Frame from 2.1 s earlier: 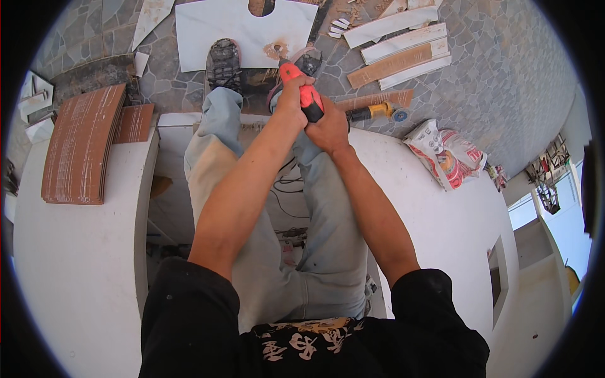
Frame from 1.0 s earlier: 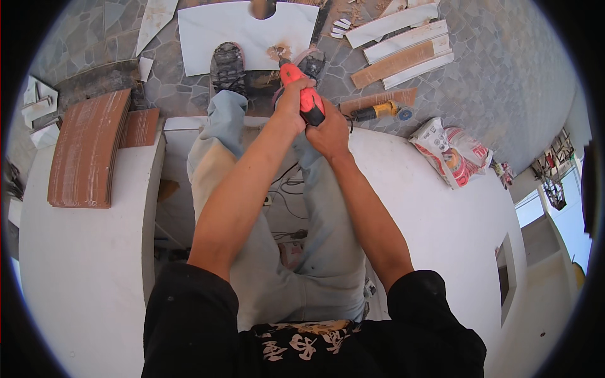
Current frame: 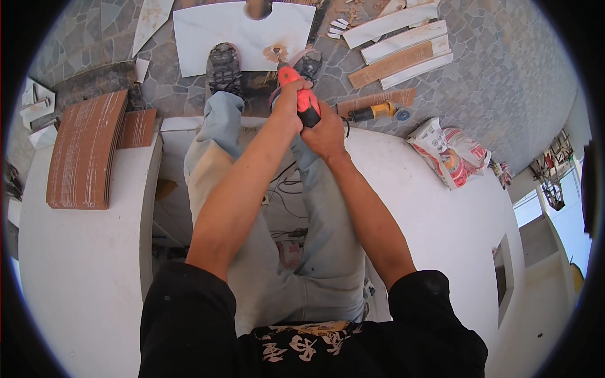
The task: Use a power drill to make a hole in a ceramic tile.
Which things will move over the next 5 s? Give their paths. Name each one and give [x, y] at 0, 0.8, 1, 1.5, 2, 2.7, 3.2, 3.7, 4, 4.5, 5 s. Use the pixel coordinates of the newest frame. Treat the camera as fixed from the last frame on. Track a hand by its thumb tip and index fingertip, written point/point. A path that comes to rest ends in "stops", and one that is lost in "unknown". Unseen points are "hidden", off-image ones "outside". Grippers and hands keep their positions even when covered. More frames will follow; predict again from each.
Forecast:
red-orange power drill: [301, 96] [285, 96] [285, 97] [290, 106] [285, 106] [322, 111] [316, 112] [308, 107] [294, 107] [307, 112] [324, 109]
left hand: [311, 83]/[305, 83] [292, 83]/[293, 82] [292, 82]/[292, 81] [297, 93]/[297, 93] [293, 95]/[293, 95] [271, 81]/[270, 62] [267, 76]/[265, 55] [270, 87]/[268, 85] [271, 94]/[276, 98] [282, 52]/[282, 63] [300, 62]/[301, 71]
right hand: [304, 121]/[311, 105] [290, 129]/[301, 106] [289, 128]/[301, 107] [292, 136]/[306, 108] [289, 138]/[302, 108] [316, 147]/[332, 123] [312, 145]/[326, 122] [308, 142]/[318, 116] [299, 141]/[312, 114] [307, 145]/[320, 119] [333, 140]/[341, 112]

